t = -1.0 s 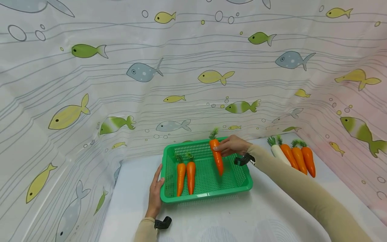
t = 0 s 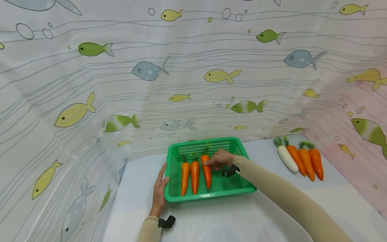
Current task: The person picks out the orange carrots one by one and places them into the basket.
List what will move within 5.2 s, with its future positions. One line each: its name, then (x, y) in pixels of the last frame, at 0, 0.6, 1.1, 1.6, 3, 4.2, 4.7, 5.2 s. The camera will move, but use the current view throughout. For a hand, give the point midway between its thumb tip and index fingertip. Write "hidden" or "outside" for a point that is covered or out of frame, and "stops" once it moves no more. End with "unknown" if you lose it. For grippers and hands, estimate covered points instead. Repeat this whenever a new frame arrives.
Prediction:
right hand: (203, 166) (201, 170) (201, 172) (202, 173) (242, 131) (292, 151) stops

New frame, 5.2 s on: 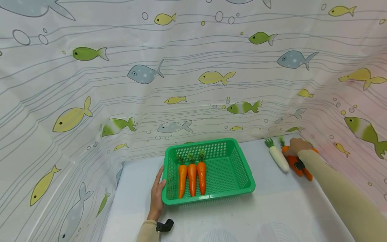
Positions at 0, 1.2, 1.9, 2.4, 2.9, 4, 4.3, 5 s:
orange carrot: (292, 160) (278, 146) (261, 143) (248, 148) (237, 154) (219, 170) (215, 173) (210, 176)
right hand: (288, 153) (273, 139) (257, 134) (244, 139) (231, 145) (212, 164) (210, 167) (207, 171)

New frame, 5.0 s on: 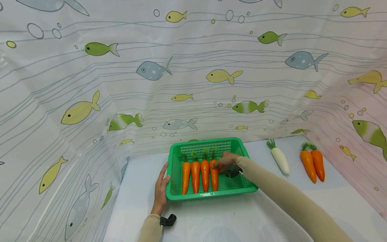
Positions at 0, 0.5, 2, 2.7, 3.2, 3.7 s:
right hand: (211, 169) (211, 169) (214, 149) (268, 123) (301, 140) (308, 153)

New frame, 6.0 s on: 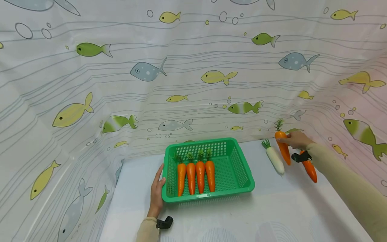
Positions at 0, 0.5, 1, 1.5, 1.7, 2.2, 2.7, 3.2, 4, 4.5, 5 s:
orange carrot: (283, 147) (266, 144) (251, 146) (237, 147) (233, 148) (223, 154) (217, 162) (217, 170) stops
right hand: (281, 142) (264, 138) (247, 140) (233, 141) (228, 142) (218, 148) (213, 157) (213, 165) stops

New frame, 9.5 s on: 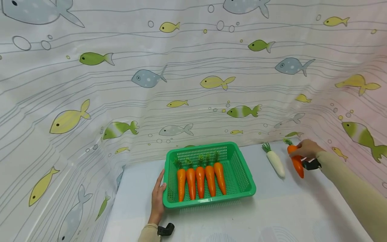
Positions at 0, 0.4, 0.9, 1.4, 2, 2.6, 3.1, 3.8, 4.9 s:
orange carrot: (296, 160) (274, 155) (259, 153) (246, 156) (237, 159) (232, 165) (230, 172) (229, 176) (230, 176)
right hand: (292, 154) (269, 147) (253, 146) (239, 149) (230, 153) (227, 160) (224, 165) (222, 168) (223, 168)

